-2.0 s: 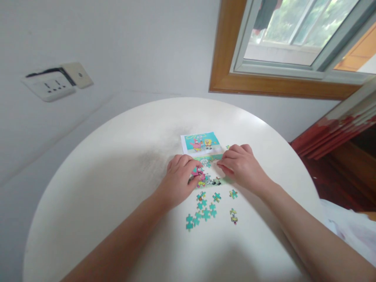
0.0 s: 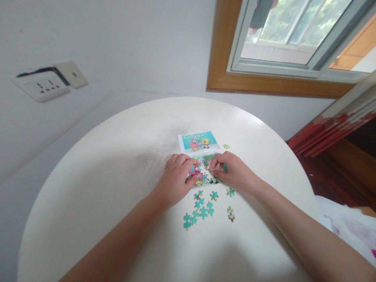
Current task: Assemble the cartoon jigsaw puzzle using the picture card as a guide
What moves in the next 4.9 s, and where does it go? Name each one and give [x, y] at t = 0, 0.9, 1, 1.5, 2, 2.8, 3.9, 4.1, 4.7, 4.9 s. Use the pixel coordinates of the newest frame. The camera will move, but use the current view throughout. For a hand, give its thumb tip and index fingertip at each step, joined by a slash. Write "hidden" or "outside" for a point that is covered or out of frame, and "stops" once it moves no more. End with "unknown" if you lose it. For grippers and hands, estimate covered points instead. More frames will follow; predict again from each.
pink and teal jigsaw piece: [211, 170] [216, 160] [213, 161] [207, 165] [201, 167] stops
left hand: [198, 174]/[199, 166] [195, 169]/[198, 164] [185, 161]/[192, 157] [190, 167]/[195, 162] [197, 176]/[196, 168] [198, 176]/[197, 168] [198, 176]/[197, 168] [189, 165]/[196, 162] [180, 156]/[185, 153] [180, 157]/[185, 153]
right hand: [216, 171]/[211, 170] [216, 160]/[211, 158] [215, 162]/[210, 157] [210, 162]/[205, 163] [203, 164]/[199, 166] [213, 173]/[202, 170] [219, 170]/[202, 171] [220, 169]/[204, 173] [221, 166]/[208, 166] [222, 181]/[211, 182]

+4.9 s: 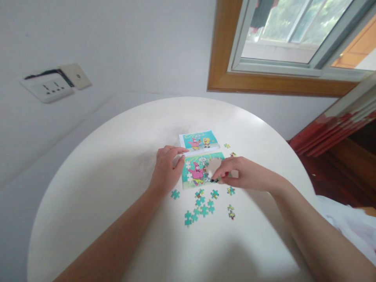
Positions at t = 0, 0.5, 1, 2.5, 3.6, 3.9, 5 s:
teal jigsaw piece with dark markings: [199, 193] [199, 193] [201, 194] [212, 165] [208, 170] [208, 170] [207, 174]
left hand: [181, 156]/[186, 152] [181, 156]/[186, 152] [181, 156]/[186, 152] [202, 180]/[204, 175] stops
right hand: [223, 180]/[212, 181] [208, 193]/[201, 197] [210, 192]/[206, 197] [215, 163]/[213, 164] [214, 167]/[209, 168] [215, 167]/[208, 168] [211, 169]/[206, 170]

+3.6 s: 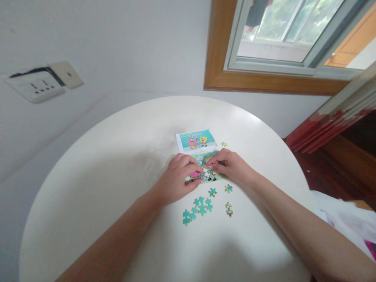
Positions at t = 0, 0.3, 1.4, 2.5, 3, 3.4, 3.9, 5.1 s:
right hand: [211, 166]/[206, 167] [212, 166]/[206, 166] [208, 168]/[203, 169] [212, 167]/[208, 169] [213, 168]/[207, 171] [222, 151]/[217, 152] [228, 152]/[222, 150] [236, 156]/[230, 153]

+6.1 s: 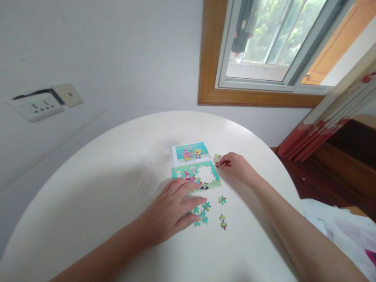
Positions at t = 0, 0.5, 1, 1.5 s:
left hand: [196, 214]/[205, 201] [181, 191]/[192, 184] [170, 179]/[177, 172] [171, 181]/[179, 174]

